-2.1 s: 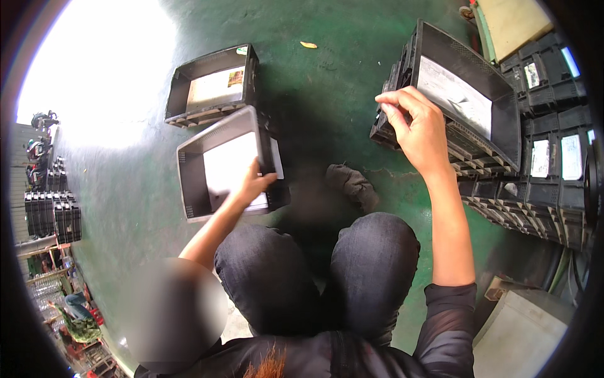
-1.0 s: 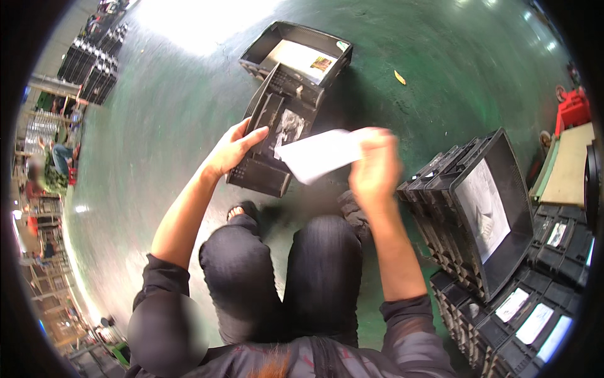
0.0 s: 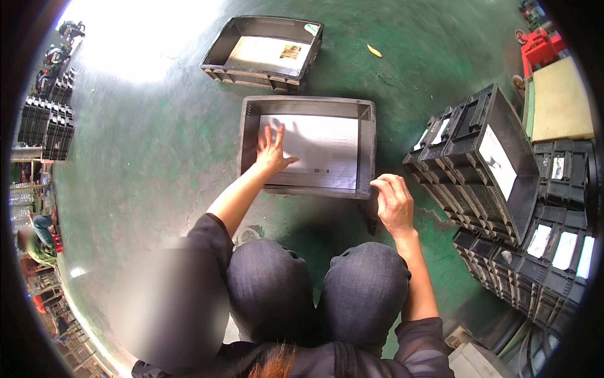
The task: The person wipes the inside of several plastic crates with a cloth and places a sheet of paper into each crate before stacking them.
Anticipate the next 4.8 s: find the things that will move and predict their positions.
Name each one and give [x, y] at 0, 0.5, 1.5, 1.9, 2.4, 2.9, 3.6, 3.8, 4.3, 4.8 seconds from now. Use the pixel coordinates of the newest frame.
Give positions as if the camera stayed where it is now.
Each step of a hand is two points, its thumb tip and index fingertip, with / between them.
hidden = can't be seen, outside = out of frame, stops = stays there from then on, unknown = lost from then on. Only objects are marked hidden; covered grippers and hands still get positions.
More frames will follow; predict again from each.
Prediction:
black plastic crate: [308, 146] [308, 146] [290, 151] [281, 175] [328, 145] [331, 175] [338, 175] [331, 175] [336, 173] [338, 174]
gray cloth: [375, 203] [375, 203] [375, 203] [375, 203] [471, 209] [485, 155] [309, 165] [321, 155] [297, 160] [377, 180]
white paper sheet: [310, 151] [317, 146] [510, 145] stops
left hand: [293, 161]/[280, 123] [275, 142]/[272, 131] [233, 131]/[237, 136] [222, 151]/[229, 159] [327, 182]/[321, 172] [306, 174]/[308, 164] [272, 145]/[265, 137] [269, 147]/[263, 139] [274, 145]/[270, 136] [281, 143]/[275, 131]
right hand: [384, 191]/[379, 184] [358, 168]/[356, 147] [446, 184]/[447, 179] [396, 200]/[398, 198] [510, 207]/[508, 207] [576, 162]/[564, 132] [307, 179]/[305, 157] [331, 169]/[323, 156] [300, 176]/[293, 159] [379, 188]/[379, 176]

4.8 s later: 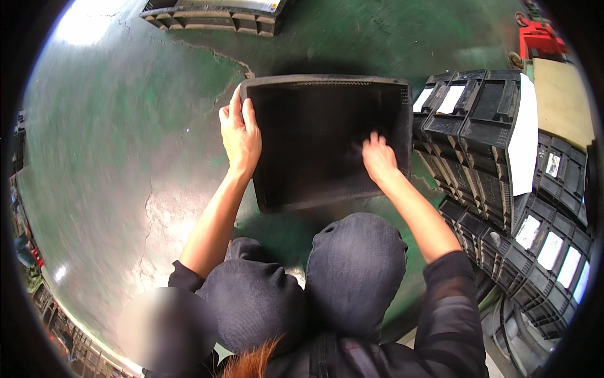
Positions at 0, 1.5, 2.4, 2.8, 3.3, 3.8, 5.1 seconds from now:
black plastic crate: [327, 142] [330, 142] [330, 145] [329, 147] [330, 143] [334, 141] [366, 162]
gray cloth: [368, 144] [335, 166] [380, 83] [402, 166] [289, 202] [239, 127] [311, 158]
left hand: [248, 102]/[240, 85] [253, 100]/[243, 82] [258, 123]/[242, 91] [254, 120]/[235, 89] [262, 111]/[240, 88] [219, 116]/[253, 107] [305, 175]/[294, 109]
right hand: [368, 151]/[368, 135] [338, 169]/[327, 154] [377, 91]/[378, 75] [406, 177]/[408, 160] [296, 216]/[289, 213] [259, 121]/[263, 112] [321, 174]/[317, 160]

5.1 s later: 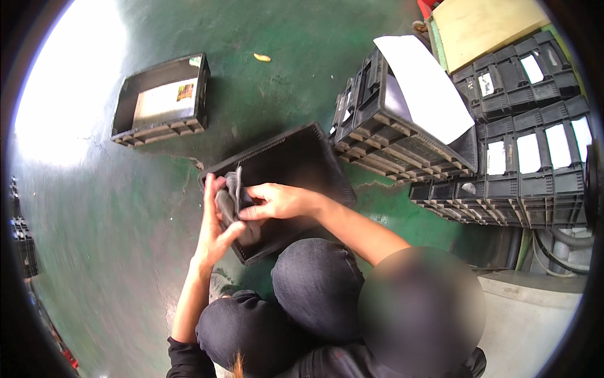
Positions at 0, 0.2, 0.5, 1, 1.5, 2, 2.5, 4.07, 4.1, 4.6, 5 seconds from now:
black plastic crate: [281, 189] [281, 189] [281, 189] [281, 189] [281, 189] [281, 189] [274, 195] [132, 104] [138, 104] stops
black plastic crate: [415, 109] [415, 109] [415, 109] [415, 109] [415, 109] [415, 109] [415, 109] [415, 109] [415, 109] [414, 100] [340, 88]
gray cloth: [236, 203] [237, 204] [234, 205] [235, 234] [149, 240] [142, 253] [138, 244] [105, 263] [107, 257] [174, 212] [171, 268]
white paper sheet: [425, 87] [425, 87] [424, 84] [455, 79] [284, 170] [276, 188] [133, 104] stops
left hand: [238, 216]/[213, 177] [240, 211]/[235, 181] [238, 213]/[235, 174] [237, 249]/[228, 202] [149, 241]/[124, 213] [130, 262]/[107, 237] [137, 249]/[114, 224] [104, 263]/[90, 247] [107, 258]/[92, 241] [163, 213]/[150, 184] [111, 266]/[132, 234]
right hand: [245, 211]/[246, 205] [353, 83]/[367, 64] [394, 89]/[415, 58] [474, 80]/[476, 80] [289, 208]/[284, 193] [275, 219]/[264, 191] [338, 184]/[350, 170] [156, 109]/[170, 108] [163, 110]/[175, 104] [432, 156]/[444, 132] [381, 158]/[374, 146]

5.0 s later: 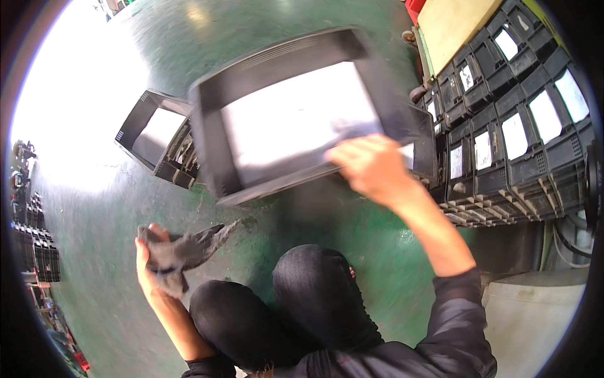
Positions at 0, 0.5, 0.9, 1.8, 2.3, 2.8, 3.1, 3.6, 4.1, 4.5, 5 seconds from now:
black plastic crate: [300, 113] [234, 217] [229, 222] [229, 222] [229, 222] [239, 213] [247, 213] [216, 224] [249, 218] [259, 201] [250, 208]
gray cloth: [177, 253] [147, 278] [163, 263] [167, 263] [171, 265] [212, 261] [242, 240] [211, 263] [252, 245] [285, 222] [236, 218]
white paper sheet: hidden hidden hidden [274, 214] [240, 192] [380, 113] [386, 121] stops
stained paper sheet: [300, 121] [300, 121] [232, 223] [220, 234] [220, 206] [271, 171] [320, 140] [320, 140] hidden hidden hidden
small white paper label: [229, 234] [229, 234] [229, 234] [234, 241] hidden hidden hidden [345, 134] hidden hidden hidden
left hand: [133, 244]/[152, 226] [120, 261]/[132, 261] [135, 247]/[144, 248] [142, 246]/[151, 246] [149, 250]/[159, 253] [258, 250]/[254, 238] [278, 251]/[271, 242] [235, 281]/[236, 267] [287, 256]/[278, 246] [310, 244]/[300, 235] [196, 210]/[187, 205]
right hand: [343, 167]/[333, 156] [272, 244]/[270, 238] [256, 209]/[250, 195] [230, 242]/[225, 212] [244, 189]/[243, 174] [395, 101]/[397, 83] [348, 103]/[344, 81] [240, 186]/[241, 172] [293, 204]/[298, 188] [314, 197]/[311, 190] [288, 184]/[280, 168]

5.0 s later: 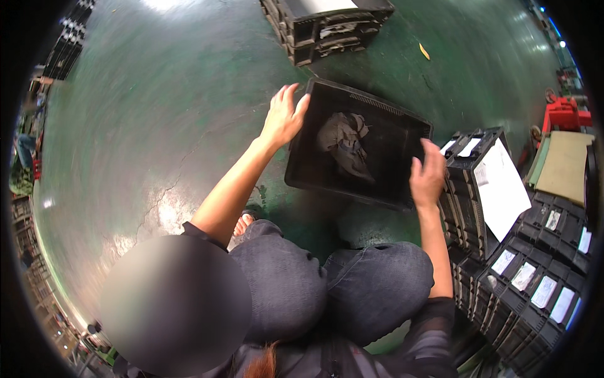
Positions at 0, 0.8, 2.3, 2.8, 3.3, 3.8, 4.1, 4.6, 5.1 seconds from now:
black plastic crate: [359, 144] [367, 152] [367, 151] [367, 155] [367, 156] [366, 153] [369, 152] [368, 153] [368, 163]
gray cloth: [345, 144] [379, 136] [347, 153] [334, 90] [431, 156] [346, 196] [294, 161] [343, 130] [387, 188]
left hand: [310, 98]/[299, 83] [317, 118]/[311, 98] [315, 113]/[312, 96] [310, 112]/[311, 99] [311, 109]/[310, 95] [308, 109]/[302, 96] [288, 110]/[309, 113] [317, 116]/[307, 111] [322, 122]/[314, 114]
right hand: [413, 161]/[423, 143] [354, 145]/[375, 127] [350, 168]/[340, 160] [344, 102]/[340, 88] [439, 161]/[439, 146] [355, 215]/[346, 200] [302, 162]/[295, 158] [330, 155]/[327, 135] [395, 191]/[397, 178]

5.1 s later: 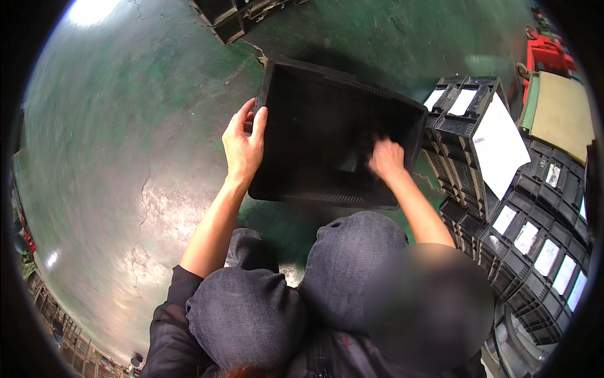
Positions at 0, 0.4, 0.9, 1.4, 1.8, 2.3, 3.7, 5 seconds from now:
black plastic crate: [335, 134] [337, 133] [334, 131] [334, 131] [334, 131] [334, 131] [334, 131] outside
gray cloth: [363, 156] [306, 98] [351, 131] [426, 175] [497, 235] [454, 198] [129, 337] [407, 318]
white paper sheet: [499, 145] [499, 145] [499, 145] [482, 135] [479, 134] [530, 179] [323, 131] outside
left hand: [264, 110]/[253, 101] [264, 111]/[253, 100] [321, 121]/[312, 66] [444, 184]/[435, 106] [509, 249]/[510, 168] [472, 207]/[458, 123] unknown
right hand: [374, 155]/[373, 139] [300, 117]/[293, 108] [358, 152]/[360, 126] [501, 178]/[501, 183] [497, 175]/[501, 179] [540, 201]/[539, 208] [319, 157]/[314, 119] outside

